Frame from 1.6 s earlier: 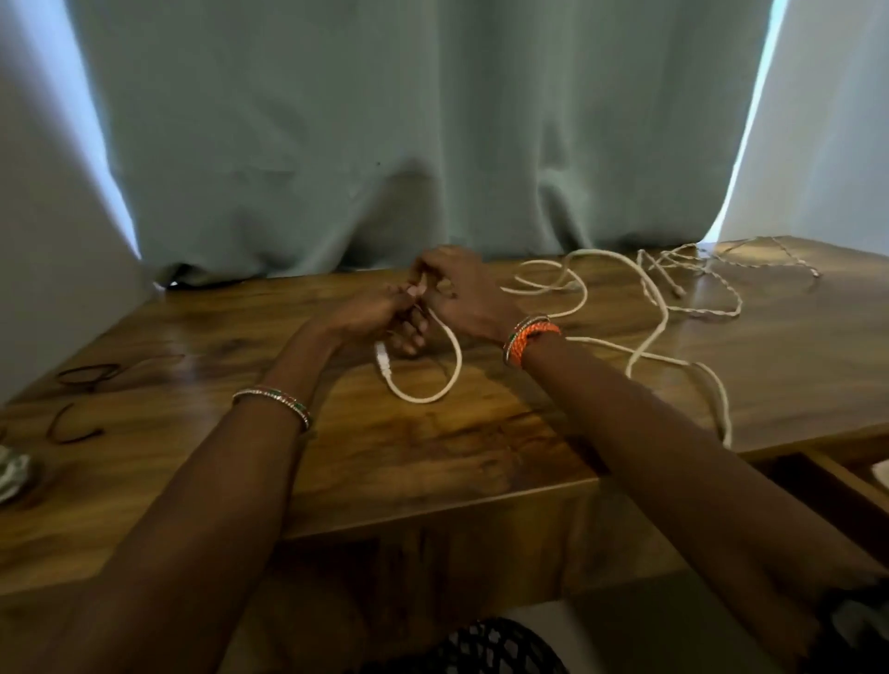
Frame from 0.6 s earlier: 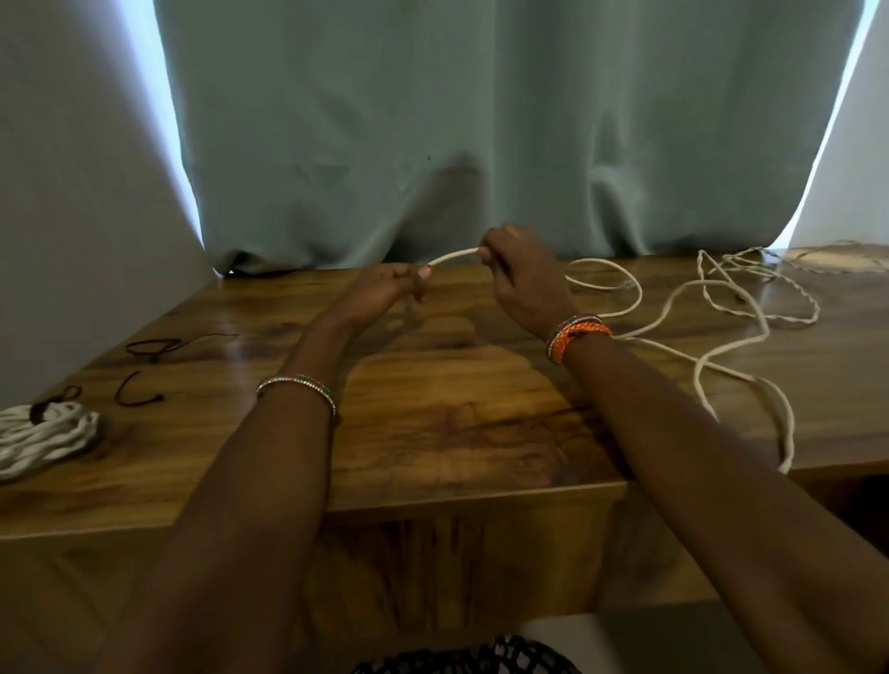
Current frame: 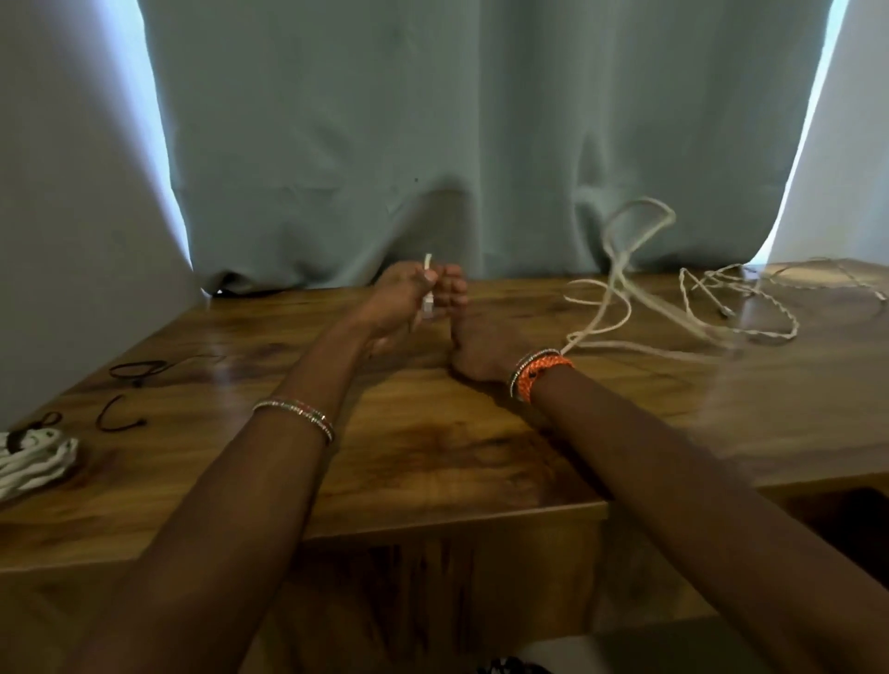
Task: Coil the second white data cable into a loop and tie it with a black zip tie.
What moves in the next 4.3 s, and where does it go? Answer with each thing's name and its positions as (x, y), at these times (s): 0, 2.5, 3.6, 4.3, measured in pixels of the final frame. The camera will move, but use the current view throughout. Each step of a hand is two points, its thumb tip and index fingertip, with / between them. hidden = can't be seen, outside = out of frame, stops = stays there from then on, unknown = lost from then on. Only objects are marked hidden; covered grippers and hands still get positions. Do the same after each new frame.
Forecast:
smooth white data cable: (618, 285) (478, 205) (468, 287) (447, 467)
left hand: (436, 271)/(458, 275) (453, 263)/(452, 260) (464, 287)/(483, 299) (429, 253)/(431, 243)
right hand: (454, 346)/(457, 336) (457, 316)/(463, 325) (479, 245)/(487, 246) (429, 335)/(427, 343)

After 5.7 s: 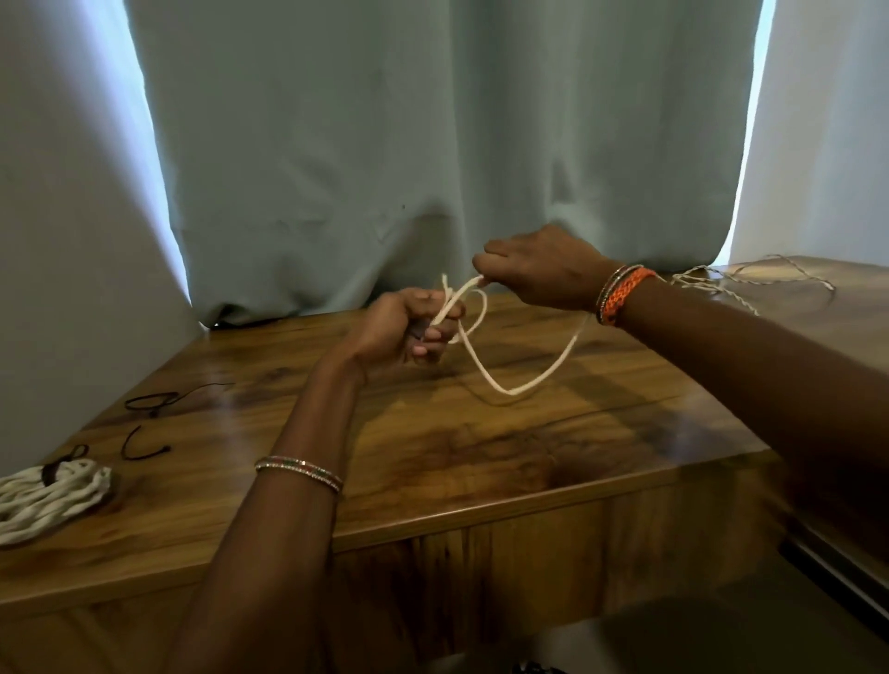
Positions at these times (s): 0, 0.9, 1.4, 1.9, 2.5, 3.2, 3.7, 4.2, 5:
smooth white data cable: (467, 327) (481, 288) (479, 350) (452, 340) (528, 376) (434, 328) (457, 312) (426, 296) (430, 319)
left hand: (443, 308)/(455, 319) (319, 284)/(309, 281) (408, 299)/(412, 308) (439, 310)/(446, 314) (379, 289)/(382, 288) (440, 323)/(450, 333) (447, 278)/(474, 297) (414, 264)/(435, 280) (439, 297)/(445, 315)
right hand: (495, 268)/(493, 265) (596, 288)/(614, 278) (432, 264)/(421, 274) (421, 290)/(432, 306) (417, 351)/(433, 380) (440, 253)/(469, 282) (441, 250)/(455, 281) (454, 313)/(463, 325) (435, 240)/(457, 267)

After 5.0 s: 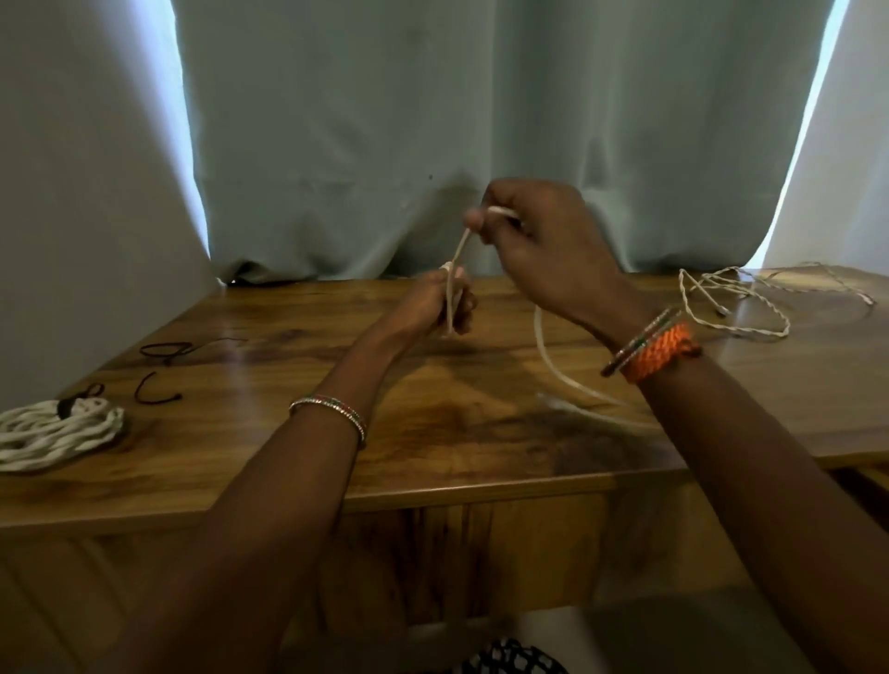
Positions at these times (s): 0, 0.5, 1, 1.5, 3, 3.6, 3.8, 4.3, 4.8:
smooth white data cable: (450, 292) (484, 294) (435, 245) (420, 290) (449, 260) (457, 280) (462, 293) (494, 289) (444, 264)
left hand: (460, 271)/(465, 290) (483, 257)/(499, 285) (422, 217)/(440, 231) (413, 253)/(428, 264) (427, 216)/(434, 228) (475, 282)/(468, 303) (486, 301)/(479, 324) (490, 247)/(502, 268) (424, 229)/(439, 246)
right hand: (465, 209)/(484, 239) (503, 195)/(501, 221) (452, 283)/(454, 310) (427, 366)/(440, 364) (476, 385)/(481, 343) (499, 338)/(495, 339) (517, 268)/(514, 268) (499, 260)/(496, 264) (481, 273)/(452, 296)

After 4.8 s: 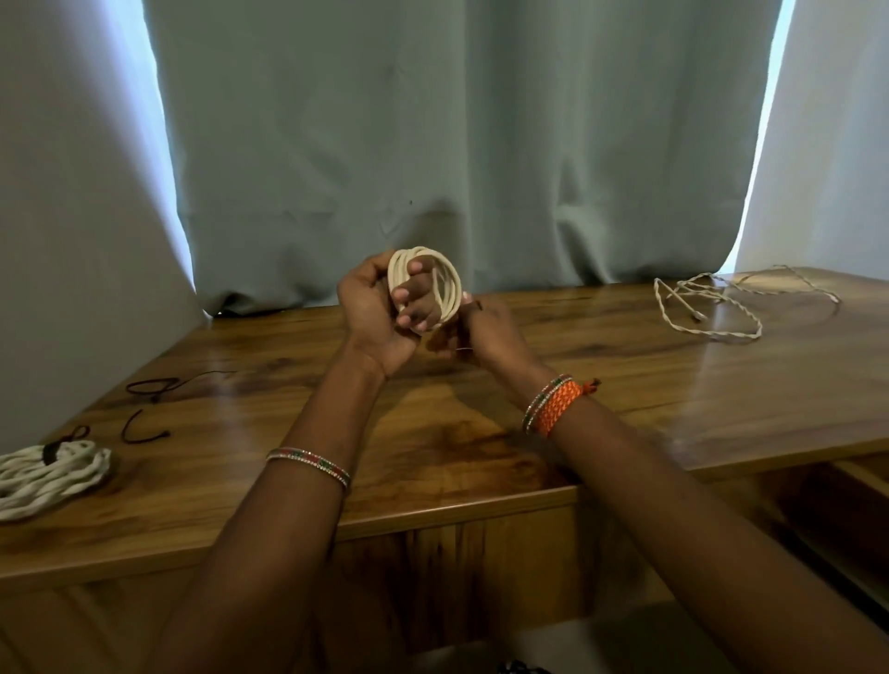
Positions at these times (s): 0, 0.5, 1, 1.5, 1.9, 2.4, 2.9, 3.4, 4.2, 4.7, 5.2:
smooth white data cable: (425, 286) (406, 285) (423, 303) (407, 305) (396, 334) (424, 340) (414, 296) (474, 416) (413, 276) (408, 322) (430, 305)
left hand: (403, 254)/(419, 271) (374, 257)/(402, 290) (410, 261)/(439, 275) (393, 267)/(401, 274) (399, 298)/(393, 308) (433, 302)/(444, 318) (401, 258)/(412, 263) (468, 336)/(480, 338) (384, 279)/(416, 283) (391, 271)/(410, 312) (401, 276)/(429, 294)
right hand: (462, 293)/(435, 317) (438, 317)/(421, 318) (427, 346)/(430, 330) (412, 348)/(414, 345) (475, 341)/(477, 335) (519, 278)/(515, 269) (447, 357)/(428, 340) (418, 315)/(427, 318) (421, 276)/(401, 289) (415, 308)/(412, 307) (426, 281)/(423, 274)

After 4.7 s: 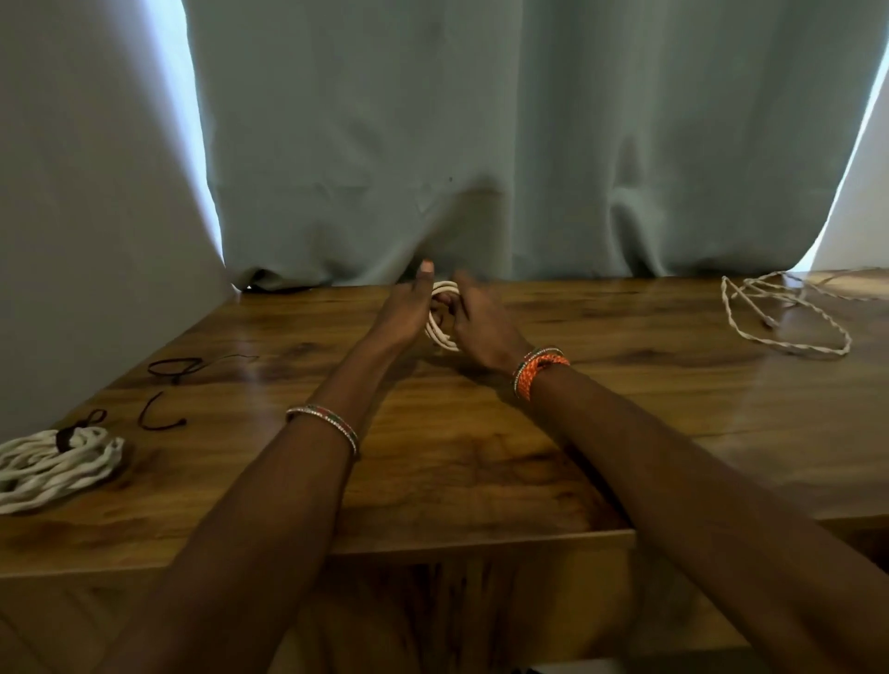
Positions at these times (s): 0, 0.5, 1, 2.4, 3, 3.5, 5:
smooth white data cable: (442, 314) (468, 299) (465, 315) (101, 302) (260, 282) (413, 259) (443, 272)
black zip tie: (150, 420) (150, 420) (150, 420) hidden (312, 288) (431, 310) hidden
left hand: (426, 257)/(444, 304) (437, 263)/(466, 286) (449, 268)/(483, 306) (63, 256)/(62, 284) (224, 242)/(241, 266) (367, 241)/(386, 260) (409, 244)/(419, 258)
right hand: (449, 300)/(447, 298) (465, 271)/(461, 264) (499, 258)/(482, 254) (146, 399)/(154, 385) (336, 289)/(331, 299) (418, 283)/(419, 301) (431, 293)/(416, 299)

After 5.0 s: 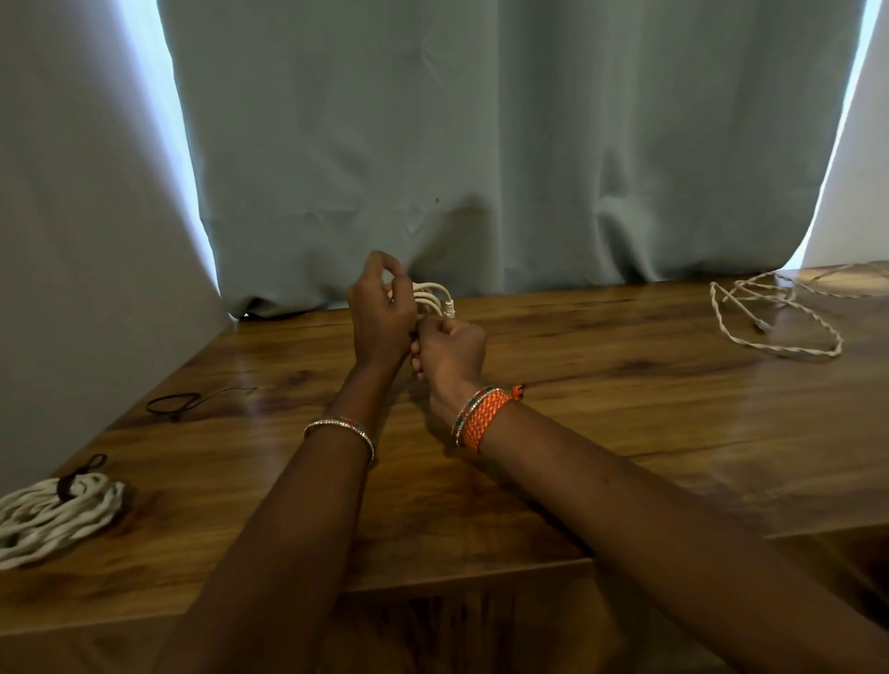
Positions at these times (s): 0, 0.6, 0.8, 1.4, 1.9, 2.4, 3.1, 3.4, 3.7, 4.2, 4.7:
smooth white data cable: (432, 299) (445, 295) (450, 296) (434, 288) (408, 321) (424, 329) (439, 331) (444, 328) (444, 331) (444, 324) (446, 314)
black zip tie: hidden hidden hidden (401, 266) (386, 271) (424, 287) (443, 288) (448, 292) (444, 294) (445, 293) (449, 288)
left hand: (397, 273)/(407, 286) (393, 279)/(411, 276) (398, 286)/(419, 292) (396, 262)/(404, 274) (381, 272)/(388, 278) (415, 267)/(421, 282) (427, 279)/(434, 289) (429, 281)/(437, 289) (426, 286)/(436, 294) (432, 286)/(440, 292) (433, 280)/(440, 286)
right hand: (421, 319)/(406, 326) (429, 313)/(427, 311) (435, 316)/(432, 314) (413, 307)/(411, 303) (410, 299)/(407, 295) (432, 277)/(438, 277) (453, 278)/(448, 280) (457, 277)/(453, 277) (450, 283)/(445, 283) (455, 280)/(449, 281) (459, 274)/(453, 272)

